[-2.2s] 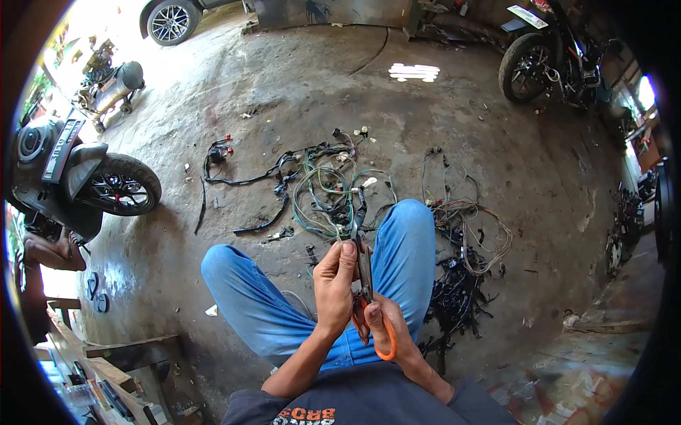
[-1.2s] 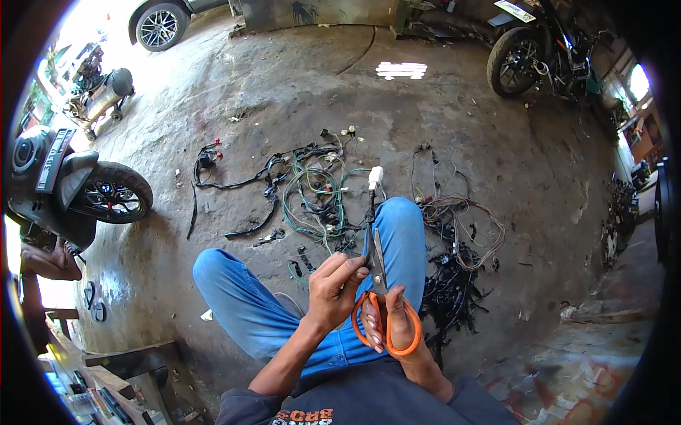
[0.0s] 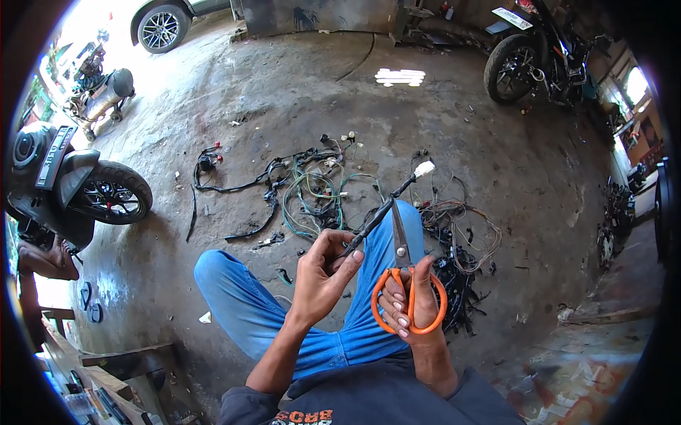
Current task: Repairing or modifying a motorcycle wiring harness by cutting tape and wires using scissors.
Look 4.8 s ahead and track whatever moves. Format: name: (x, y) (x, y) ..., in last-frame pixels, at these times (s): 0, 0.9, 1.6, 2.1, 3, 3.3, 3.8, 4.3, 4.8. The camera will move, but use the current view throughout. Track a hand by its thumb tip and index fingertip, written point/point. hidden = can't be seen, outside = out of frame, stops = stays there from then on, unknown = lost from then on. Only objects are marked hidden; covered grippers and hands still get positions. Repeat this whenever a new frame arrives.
orange-handled scissors: (404, 270) (403, 264) (387, 269) (368, 275) (373, 279) (378, 285) (365, 297) (358, 299) (355, 301)
wire lead with white connector: (387, 204) (378, 200) (370, 196) (348, 208) (351, 214) (360, 208) (340, 197) (315, 205) (313, 207)
left hand: (360, 255)/(351, 245) (338, 237)/(352, 247) (333, 235)/(348, 245) (319, 235)/(338, 260) (315, 235)/(320, 266) (328, 237)/(345, 233) (339, 208)/(347, 211) (302, 203)/(327, 213) (300, 214)/(321, 220)
right hand: (438, 256)/(405, 300) (435, 246)/(417, 295) (418, 255)/(386, 304) (391, 263)/(372, 307) (386, 272)/(376, 310) (387, 282)/(376, 314) (366, 298)/(362, 318) (355, 311)/(359, 319) (350, 316)/(356, 319)

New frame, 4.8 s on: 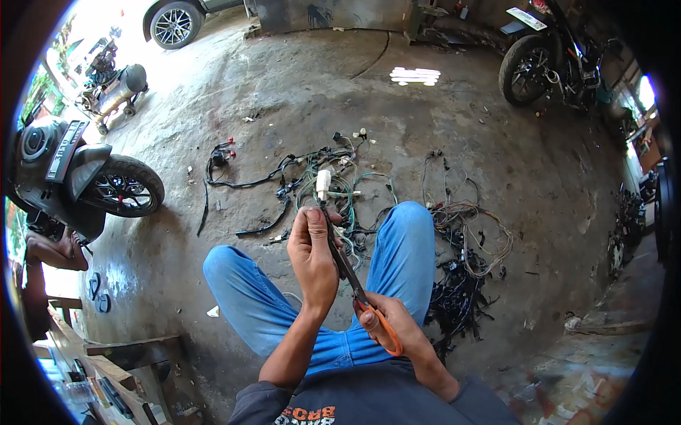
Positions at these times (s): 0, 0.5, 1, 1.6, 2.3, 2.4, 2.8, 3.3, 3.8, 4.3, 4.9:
orange-handled scissors: (363, 302) (363, 299) (361, 298) (363, 298) (366, 301) (366, 301) (361, 305) (360, 307) (363, 297) (370, 293) (378, 299)
wire lead with white connector: (323, 206) (338, 217) (342, 220) (340, 223) (342, 226) (342, 224) (329, 222) (333, 223) (349, 219) (362, 219) (360, 225)
left hand: (310, 212)/(331, 220) (326, 226)/(343, 233) (332, 234)/(345, 237) (335, 238)/(347, 240) (337, 239)/(346, 247) (336, 235)/(348, 243) (318, 233)/(334, 236) (319, 236)/(334, 239) (335, 236)/(349, 237) (350, 239)/(362, 242) (357, 248)/(350, 248)
right hand: (357, 317)/(363, 320) (365, 310)/(353, 313) (361, 306)/(352, 317) (356, 306)/(358, 318) (366, 313)/(364, 324) (353, 315)/(365, 318) (354, 319)/(359, 326) (352, 317)/(356, 326) (350, 308)/(357, 312) (380, 305)/(365, 321) (378, 310)/(374, 325)

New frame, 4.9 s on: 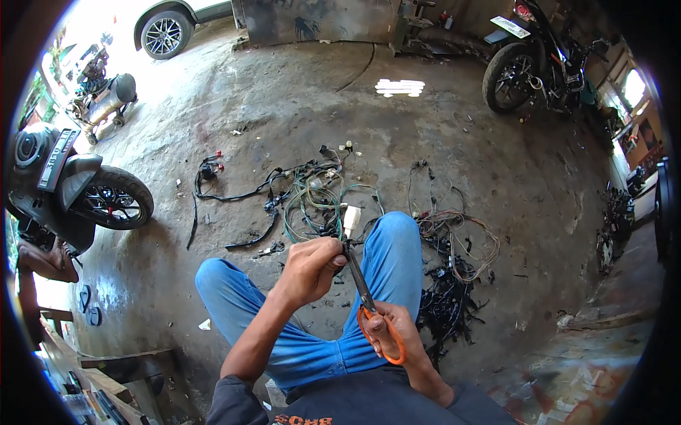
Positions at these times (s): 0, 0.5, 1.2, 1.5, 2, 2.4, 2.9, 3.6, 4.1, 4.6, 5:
orange-handled scissors: (368, 306) (372, 299) (375, 297) (372, 295) (368, 296) (378, 302) (393, 290) (380, 363) (369, 357) stops
wire lead with white connector: (348, 236) (367, 235) (365, 233) (361, 232) (358, 236) (360, 239) (350, 233) (354, 221) (351, 232) (348, 240) (351, 251)
strip of black tape: hidden hidden hidden hidden hidden hidden hidden (344, 267) (343, 281) (334, 238) (290, 213)
left hand: (346, 258)/(340, 258) (361, 254)/(361, 259) (360, 254)/(353, 259) (358, 248)/(363, 250) (349, 239)/(360, 243) (356, 245)/(349, 251) (334, 239)/(364, 239) (344, 222)/(374, 211) (350, 236)/(363, 223) (336, 233)/(340, 228) (285, 209)/(291, 210)
right hand: (369, 316)/(365, 331) (387, 307)/(369, 327) (391, 304)/(374, 325) (390, 304)/(371, 322) (385, 308)/(362, 321) (396, 308)/(379, 331) (383, 301)/(381, 305) (379, 377)/(391, 357) (362, 269)/(371, 249) (360, 260)/(349, 268) (368, 273)/(356, 280)

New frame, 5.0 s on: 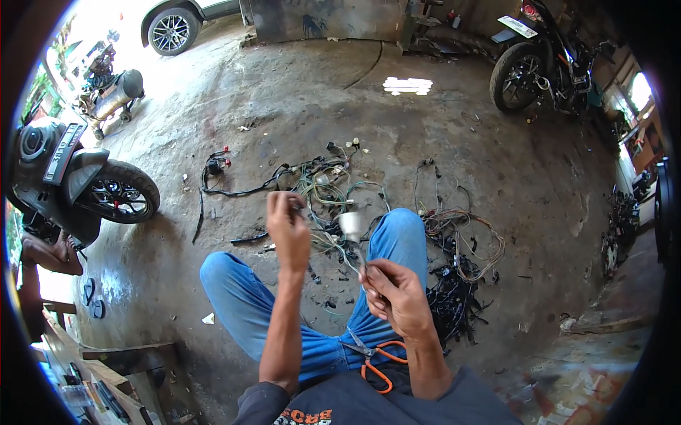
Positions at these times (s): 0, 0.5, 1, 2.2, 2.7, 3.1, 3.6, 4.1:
wire lead with white connector: (356, 246) (376, 241) (381, 238) (371, 247) (350, 250) (316, 234) (315, 202) (261, 195)
strip of black tape: (296, 208) (301, 189) (439, 177) hidden hidden hidden hidden hidden
left hand: (291, 204)/(297, 205) (301, 189)/(309, 206) (436, 183)/(449, 175) (361, 210)/(375, 205) (339, 242)/(344, 245) (310, 225)/(316, 228) (310, 197)/(318, 203) (258, 190)/(263, 196)
right hand: (373, 269)/(361, 276) (389, 264)/(374, 267) (392, 267)/(375, 271) (384, 272)/(371, 274) (361, 271)/(353, 268) (393, 267)/(396, 250) (448, 246)/(456, 237) (459, 234)/(466, 229)

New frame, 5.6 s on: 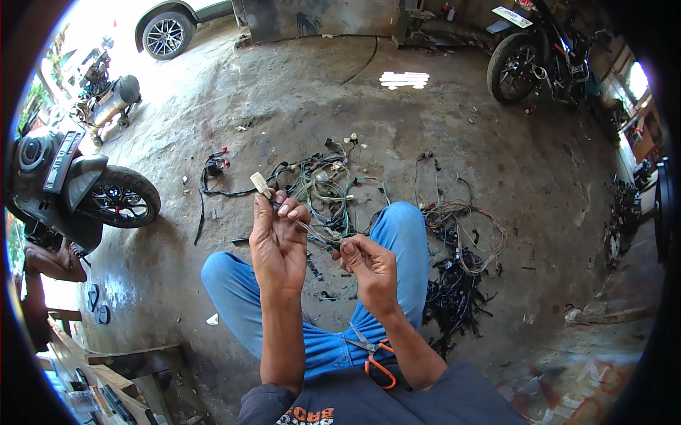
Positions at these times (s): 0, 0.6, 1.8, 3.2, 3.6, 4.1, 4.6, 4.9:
wire lead with white connector: (279, 207) (314, 216) (335, 224) (352, 245) (399, 221) (424, 222) (436, 206) (318, 183)
left hand: (251, 199)/(270, 194) (294, 212)/(300, 205) (311, 210)/(335, 213) (290, 214)/(308, 215) (274, 192)/(283, 190) (419, 198)/(433, 178) (374, 219)/(394, 235) (278, 195)/(297, 193)
right hand: (344, 245)/(336, 254) (341, 240)/(346, 214) (358, 232)/(360, 221) (369, 249)/(370, 225) (404, 232)/(385, 210) (437, 220)/(420, 208) (460, 195)/(440, 178) (401, 229)/(385, 226)

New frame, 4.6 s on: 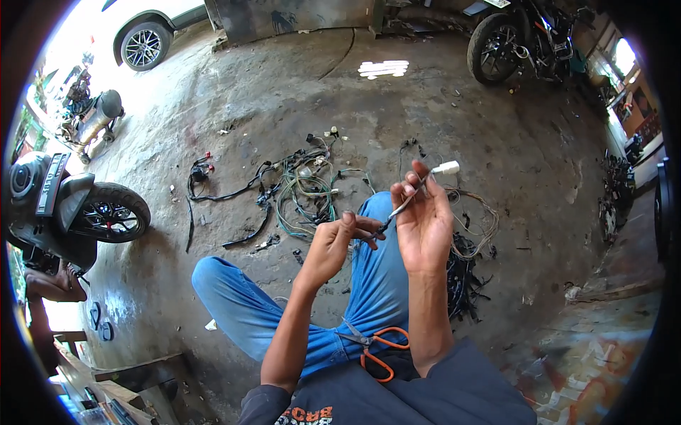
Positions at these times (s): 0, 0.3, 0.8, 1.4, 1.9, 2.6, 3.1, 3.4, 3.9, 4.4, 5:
wire lead with white connector: (413, 193) (292, 181) (202, 182) (197, 178) (224, 174) hidden hidden hidden hidden hidden hidden
green multi-wire harness bundle: (306, 191) (306, 191) (306, 191) (302, 196) (300, 177) (288, 31) (284, 36) (243, 52) (222, 142) (234, 157) (217, 185)
left hand: (350, 212)/(375, 226) (253, 197)/(272, 193) (192, 190)/(210, 177) (186, 200)/(192, 200) (204, 201)/(213, 196) (292, 173)/(255, 149) (210, 144)/(226, 167) (93, 126)/(109, 163) (51, 165)/(65, 181) (89, 108)/(96, 145) (50, 171)/(54, 152)
right hand: (437, 180)/(415, 164) (381, 219)/(365, 217) (392, 210)/(394, 189) (307, 241)/(305, 219) (318, 197)/(321, 188) outside outside (349, 10)/(356, 20) (355, 125)/(350, 120) (354, 182)/(349, 166) (311, 213)/(308, 207)

